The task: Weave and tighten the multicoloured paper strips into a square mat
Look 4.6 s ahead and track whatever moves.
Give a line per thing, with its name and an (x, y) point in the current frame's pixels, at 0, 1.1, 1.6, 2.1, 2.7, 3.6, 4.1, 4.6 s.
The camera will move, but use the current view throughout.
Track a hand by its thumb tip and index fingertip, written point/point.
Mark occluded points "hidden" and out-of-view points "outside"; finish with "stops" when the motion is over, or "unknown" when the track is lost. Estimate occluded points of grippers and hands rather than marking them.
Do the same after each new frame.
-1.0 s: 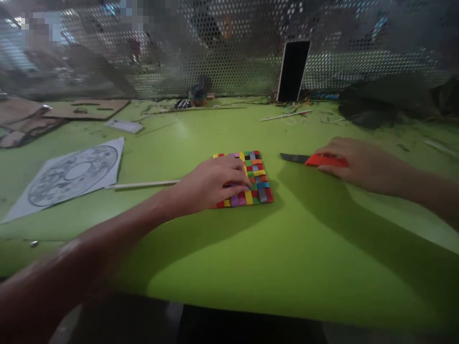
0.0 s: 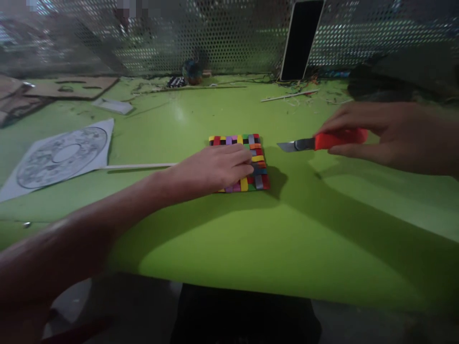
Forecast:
orange-handled knife: (323, 141) (284, 172) (284, 171) (294, 149) (298, 147) (298, 148) (304, 141) (310, 138)
thin pale wooden stick: (154, 166) (154, 166) (154, 166) (154, 166) (154, 166) (154, 166) (154, 166) (162, 187)
left hand: (238, 171)/(251, 176) (248, 174)/(247, 174) (244, 175)/(246, 176) (241, 157)/(241, 159) (248, 156)/(250, 163) unknown
right hand: (333, 145)/(319, 138) (285, 173)/(272, 168) (286, 175)/(273, 167) (301, 153)/(288, 146) (302, 149)/(289, 142) (301, 151)/(291, 145) (308, 143)/(301, 143) (315, 137)/(306, 133)

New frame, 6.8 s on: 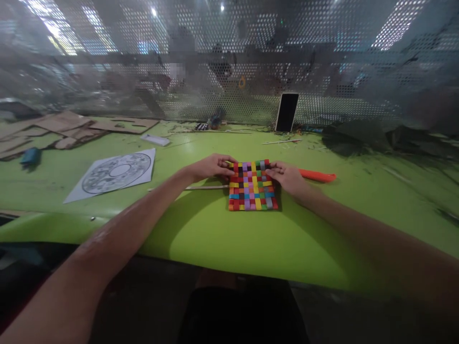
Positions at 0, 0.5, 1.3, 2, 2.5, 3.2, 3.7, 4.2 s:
multicoloured woven paper mat: (252, 185) (252, 186) (255, 184) (255, 172) (255, 171) (254, 173) (256, 172) (257, 171)
thin pale wooden stick: (195, 188) (197, 188) (201, 187) (208, 181) (192, 183) (165, 186) (181, 180) (180, 182)
left hand: (237, 175)/(239, 167) (240, 174)/(235, 171) (239, 172)/(237, 169) (236, 167)/(237, 168) (239, 174)/(237, 177) (244, 176)/(234, 180) (244, 175)/(232, 178) (249, 174)/(241, 156)
right hand: (265, 171)/(262, 171) (260, 174)/(258, 169) (263, 171)/(261, 164) (266, 168)/(263, 159) (265, 167)/(262, 161) (263, 170)/(261, 167) stops

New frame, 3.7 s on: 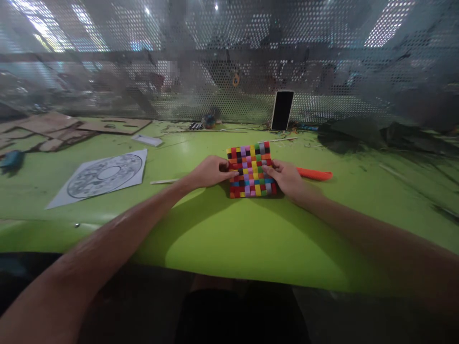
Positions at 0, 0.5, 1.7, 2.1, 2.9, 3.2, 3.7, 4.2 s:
thin pale wooden stick: (172, 181) (171, 183) (177, 188) (170, 187) (167, 188) stops
left hand: (240, 174)/(227, 178) (244, 174)/(236, 155) (251, 174)/(240, 152) (242, 177)/(238, 153) (240, 169)/(236, 146) (240, 169)/(234, 146) (240, 170)/(235, 146) (235, 162)/(231, 144)
right hand: (260, 166)/(258, 166) (256, 172)/(256, 165) (254, 170)/(256, 167) (259, 175)/(258, 161) (257, 178)/(257, 162) stops

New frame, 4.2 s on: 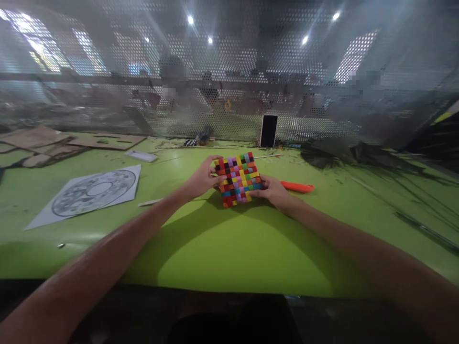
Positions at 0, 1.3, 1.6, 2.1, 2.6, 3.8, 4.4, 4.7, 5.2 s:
multicoloured woven paper mat: (239, 180) (244, 174) (245, 176) (242, 171) stops
thin pale wooden stick: (156, 202) (176, 185) (178, 187) (183, 180) (182, 180) (180, 186) (179, 186) (180, 184) (181, 179)
left hand: (227, 177)/(223, 160) (220, 180)/(222, 181) (223, 180)/(226, 177) (221, 179)/(222, 161) (220, 182)/(223, 151) (229, 190)/(222, 154) (230, 189)/(222, 157) (230, 189)/(222, 157) (228, 186)/(221, 154)
right hand: (247, 193)/(246, 180) (249, 185)/(249, 175) (255, 174)/(249, 172) (251, 189)/(250, 174) (250, 191)/(247, 174) (250, 183)/(249, 179) (250, 185)/(251, 181) (249, 184)/(249, 181) (251, 178)/(249, 178)

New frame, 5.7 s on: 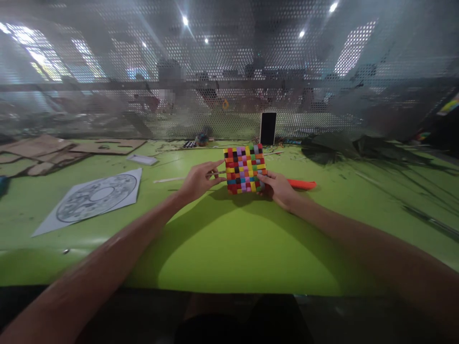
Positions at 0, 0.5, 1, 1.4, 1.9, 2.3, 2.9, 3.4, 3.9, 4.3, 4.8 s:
thin pale wooden stick: (182, 179) (180, 177) (177, 177) (176, 174) (176, 174) (180, 187) (181, 187) (179, 181) (176, 176) (175, 174) (173, 174)
left hand: (226, 178)/(226, 161) (227, 178)/(225, 163) (227, 178)/(225, 164) (226, 177)/(224, 163) (225, 176)/(224, 164) (225, 180)/(229, 170) (228, 184)/(228, 170) (228, 181)/(227, 167) (228, 180)/(225, 165) stops

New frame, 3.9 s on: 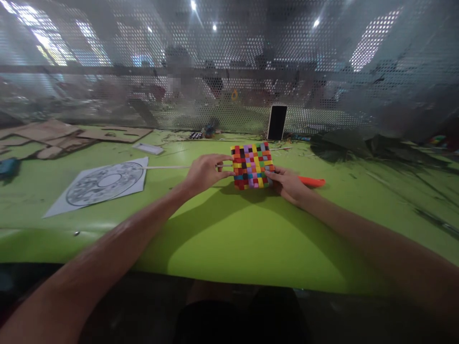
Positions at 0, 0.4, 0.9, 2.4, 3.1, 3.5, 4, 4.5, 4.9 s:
thin pale wooden stick: (184, 167) (182, 164) (181, 164) (177, 160) (166, 170) (165, 187) (178, 171) stops
left hand: (235, 173)/(233, 158) (235, 173)/(233, 157) (230, 169)/(233, 158) (232, 172)/(231, 156) (223, 169)/(230, 160) (230, 173)/(236, 163) stops

